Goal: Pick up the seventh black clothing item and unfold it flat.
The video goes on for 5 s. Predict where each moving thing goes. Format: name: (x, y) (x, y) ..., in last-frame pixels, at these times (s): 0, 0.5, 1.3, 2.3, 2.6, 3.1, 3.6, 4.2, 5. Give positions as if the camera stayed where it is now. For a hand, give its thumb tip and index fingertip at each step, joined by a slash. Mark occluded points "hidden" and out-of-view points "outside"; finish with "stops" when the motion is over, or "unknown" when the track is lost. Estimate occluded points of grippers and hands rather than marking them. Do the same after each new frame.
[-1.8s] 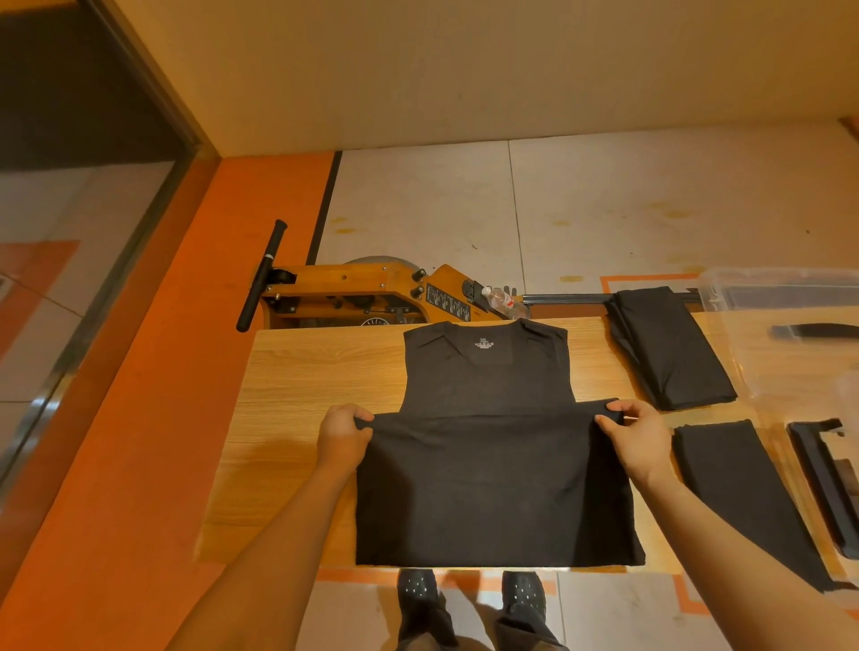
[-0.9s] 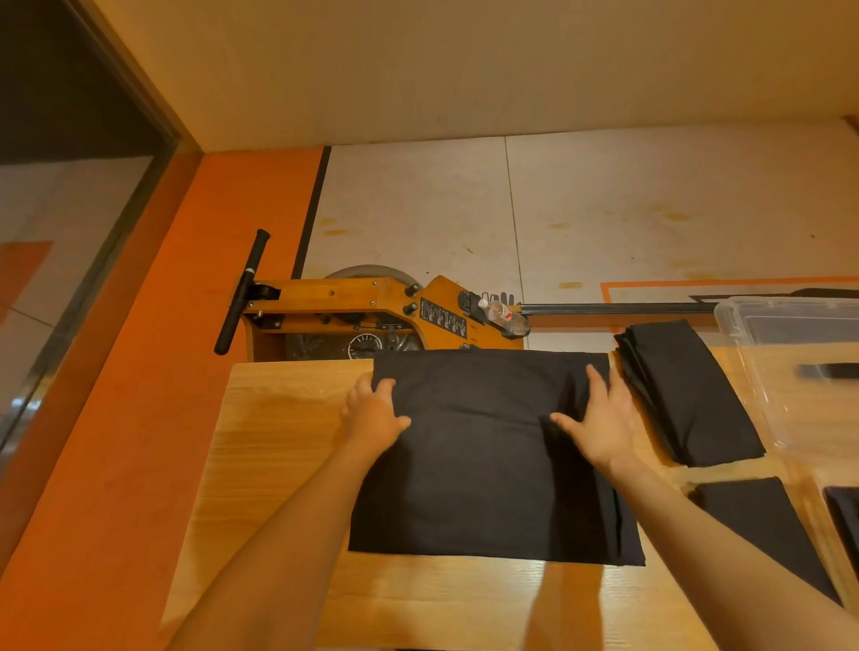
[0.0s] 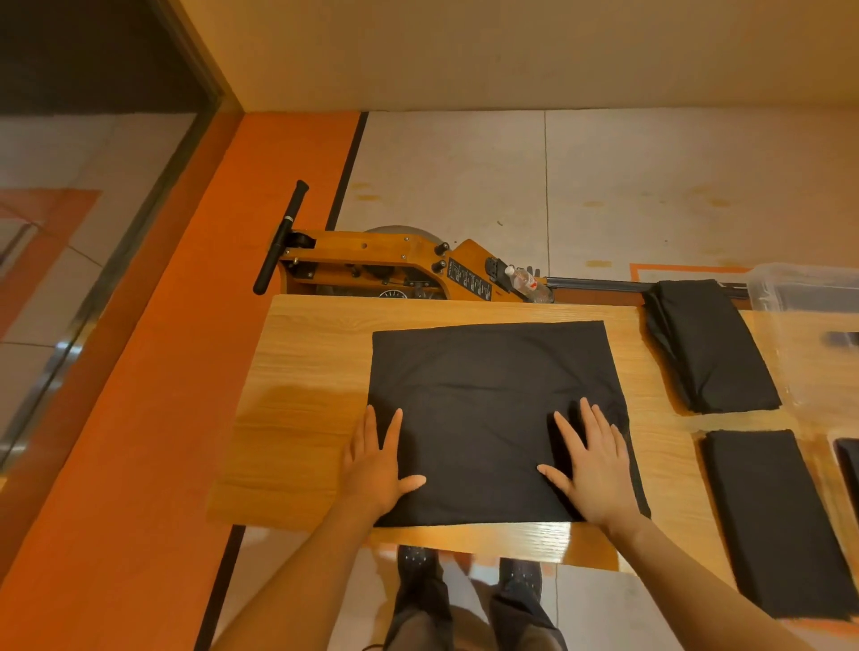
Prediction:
black sleeveless shirt: (494, 424) (497, 427) (495, 428) (495, 427) (490, 408) (491, 386) (490, 385) stops
left hand: (423, 471)/(394, 405) (409, 519)/(375, 476) (391, 513)/(380, 483) (369, 496)/(371, 481) (363, 449)/(366, 437) (387, 389)/(381, 372) (380, 376)/(380, 372) (383, 362)/(381, 363) (398, 377)/(401, 367)
right hand: (537, 461)/(557, 414) (558, 506)/(574, 475) (613, 530)/(612, 494) (626, 525)/(626, 497) (626, 471)/(624, 454) (606, 386)/(608, 375) (614, 374)/(611, 371) (617, 365)/(624, 357) (591, 373)/(587, 363)

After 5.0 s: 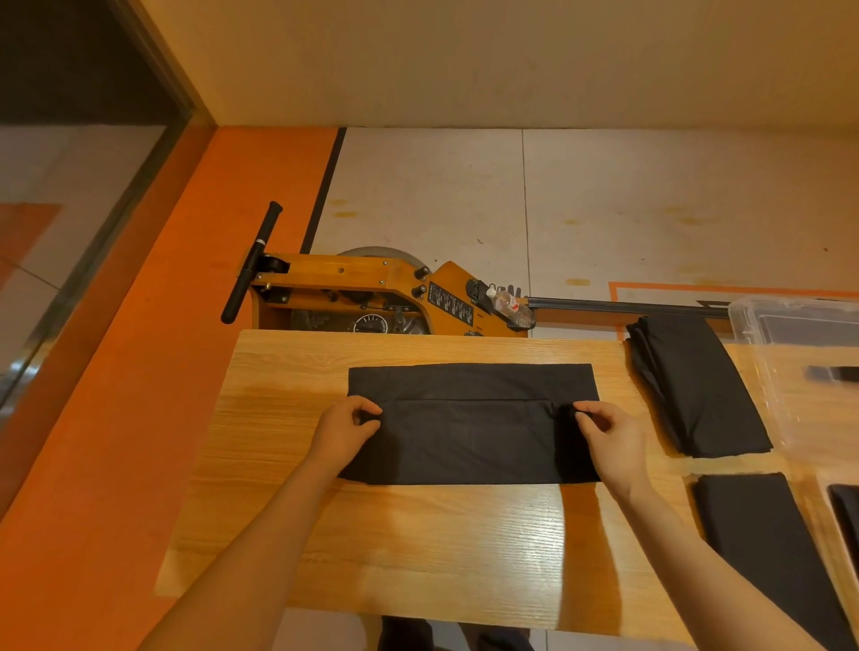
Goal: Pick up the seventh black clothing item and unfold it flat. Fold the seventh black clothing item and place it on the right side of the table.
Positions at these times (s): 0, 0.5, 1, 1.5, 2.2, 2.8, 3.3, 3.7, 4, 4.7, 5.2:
black sleeveless shirt: (471, 423) (468, 419) (470, 421) (470, 422) (469, 423) (485, 435) (482, 435) (480, 438) (485, 440) (519, 389) (496, 366)
left hand: (376, 422)/(379, 411) (453, 454)/(459, 441) (478, 468)/(472, 454) (480, 469)/(471, 453) (451, 427)/(457, 434) (470, 411)/(465, 399) (438, 418)/(439, 414) (448, 432)/(464, 433) (450, 429)/(462, 419) (453, 323)/(456, 324) (403, 274)/(416, 284)
right hand: (579, 414)/(574, 403) (504, 459)/(500, 444) (490, 472)/(495, 455) (494, 478)/(493, 464) (490, 477)/(492, 468) (510, 490)/(507, 481) (545, 494)/(534, 482) (546, 492)/(532, 483) (562, 488)/(551, 475) (642, 359)/(635, 339) (624, 306)/(614, 295)

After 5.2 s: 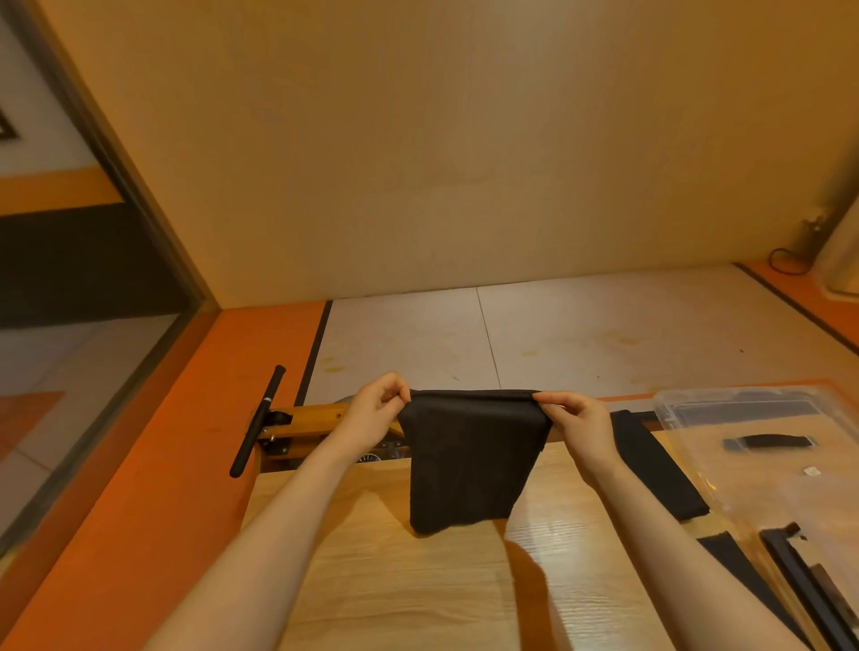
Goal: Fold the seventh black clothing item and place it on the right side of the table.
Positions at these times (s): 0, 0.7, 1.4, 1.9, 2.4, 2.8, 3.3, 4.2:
black sleeveless shirt: (470, 454) (454, 450) (462, 436) (476, 534) (479, 531) (479, 528) (477, 526) (476, 556)
left hand: (400, 398)/(409, 403) (400, 392)/(409, 380) (408, 423)/(416, 426) (428, 580)/(436, 581) (434, 537)/(443, 536) (428, 535)/(436, 534) (424, 543)/(411, 521) (437, 610)/(442, 571)
right hand: (544, 401)/(535, 394) (514, 395)/(506, 376) (517, 425)/(508, 408) (539, 587)/(526, 572) (541, 563)/(529, 550) (536, 547)/(524, 537) (523, 567)/(523, 540) (518, 609)/(527, 576)

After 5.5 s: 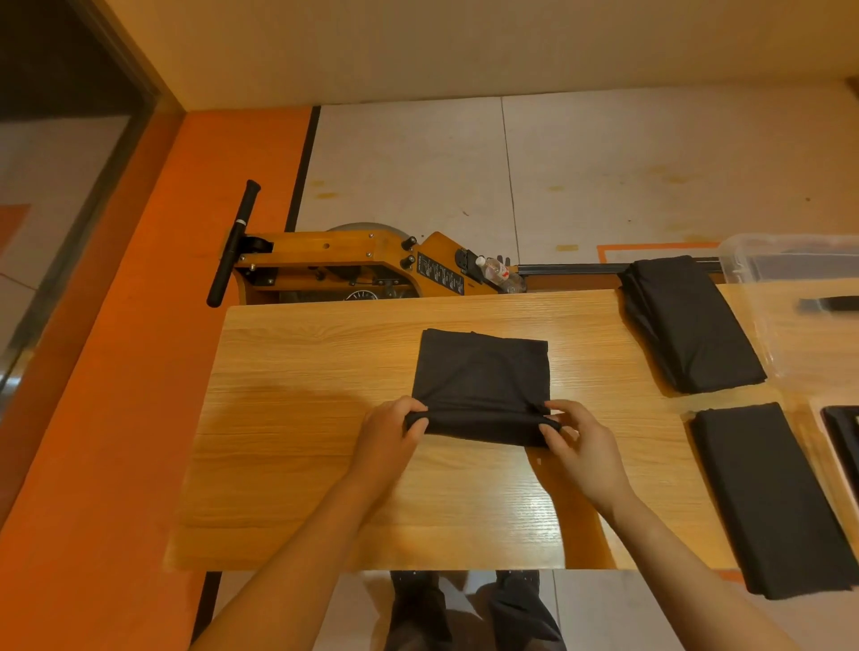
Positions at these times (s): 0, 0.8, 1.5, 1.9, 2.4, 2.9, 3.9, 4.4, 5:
black sleeveless shirt: (482, 388) (483, 384) (482, 391) (478, 393) (475, 386) (474, 401) (578, 422) (774, 488) (783, 503)
left hand: (425, 417)/(427, 407) (437, 412)/(443, 396) (436, 407)/(434, 377) (434, 400)/(430, 371) (429, 381)/(422, 360) (437, 387)/(442, 374) (546, 386)/(552, 373) (756, 432)/(758, 421) (798, 447)/(786, 430)
right hand: (544, 426)/(541, 402) (538, 424)/(532, 416) (533, 420)/(536, 391) (531, 414)/(526, 378) (523, 400)/(527, 370) (521, 406)/(525, 386) (619, 457)/(637, 425) (794, 549)/(846, 534) (785, 556)/(829, 558)

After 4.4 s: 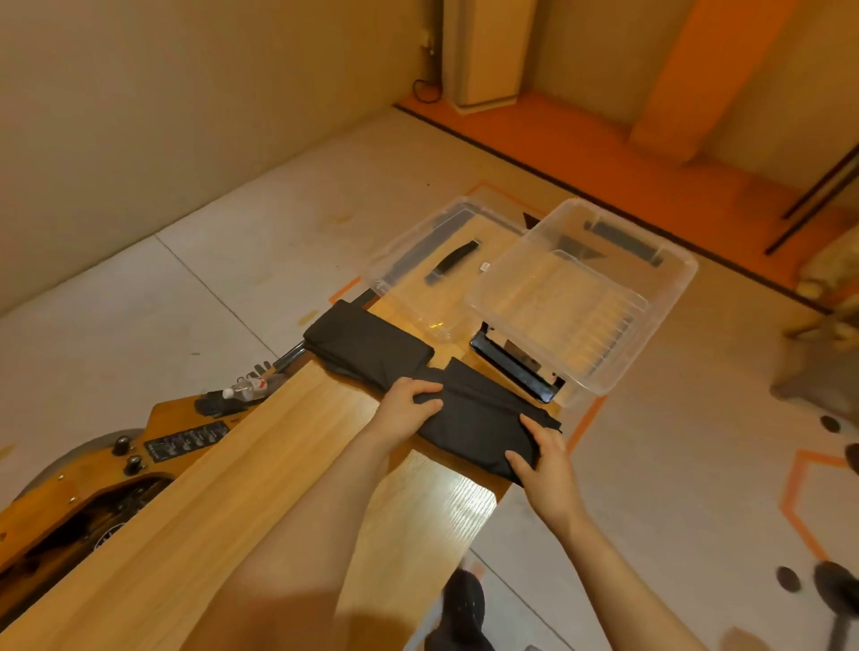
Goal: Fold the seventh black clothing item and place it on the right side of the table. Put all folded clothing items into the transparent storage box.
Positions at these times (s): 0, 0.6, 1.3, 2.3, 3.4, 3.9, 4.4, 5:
black sleeveless shirt: (476, 423) (497, 419) (485, 439) (367, 519) (381, 521) (360, 505) (417, 355) (535, 280)
folded black garment: (503, 399) (503, 399) (487, 432) (384, 497) (381, 508) (363, 487) (409, 345) (508, 290)
left hand: (441, 398)/(442, 386) (473, 382)/(468, 371) (460, 437)/(446, 399) (339, 552)/(313, 517) (360, 565)/(330, 531) (335, 550)/(302, 510) (385, 388)/(357, 346) (521, 301)/(489, 276)
right hand: (509, 452)/(523, 415) (519, 453)/(540, 428) (519, 468)/(528, 431) (418, 503)/(404, 482) (419, 490)/(398, 475) (405, 476)/(385, 454) (462, 336)/(448, 311) (563, 263)/(548, 247)

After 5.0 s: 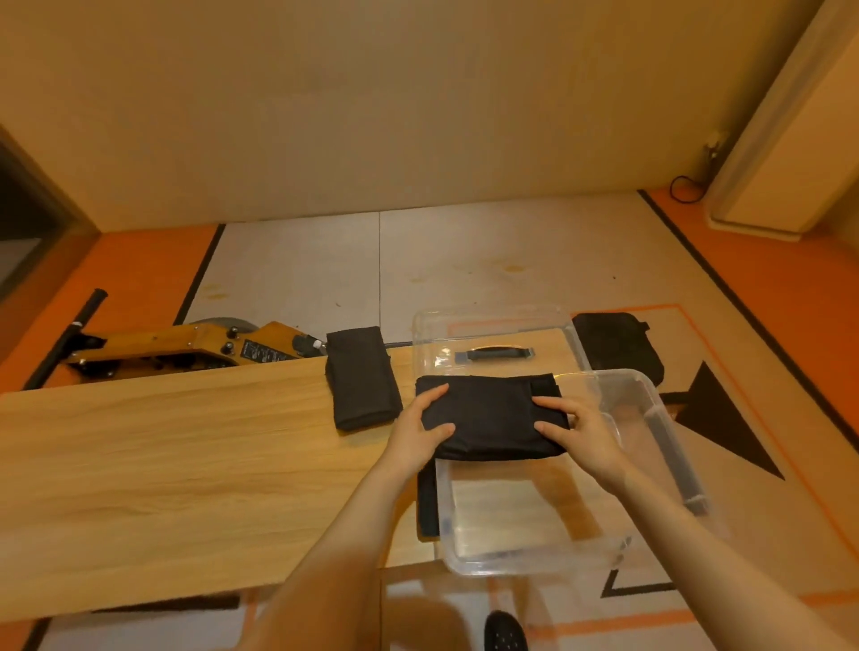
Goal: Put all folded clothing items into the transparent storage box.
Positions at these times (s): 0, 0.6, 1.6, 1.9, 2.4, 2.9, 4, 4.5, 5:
black sleeveless shirt: (490, 417) (526, 430) (523, 444) stops
folded black garment: (494, 412) (528, 426) (525, 441) (525, 440) hidden hidden hidden hidden hidden
left hand: (451, 424)/(445, 383) (493, 435)/(482, 401) (491, 450)/(481, 419) (495, 452)/(481, 418) (512, 453)/(499, 413) (521, 462)/(503, 416) (518, 432)/(507, 399) (449, 383)/(439, 352) (359, 346)/(360, 320)
right hand: (539, 423)/(535, 397) (566, 437)/(559, 412) (559, 450)/(553, 427) (561, 449)/(555, 427) (552, 463)/(554, 435) (542, 461)/(556, 422) (552, 444)/(556, 410) (512, 387)/(518, 356) (412, 357)/(429, 336)

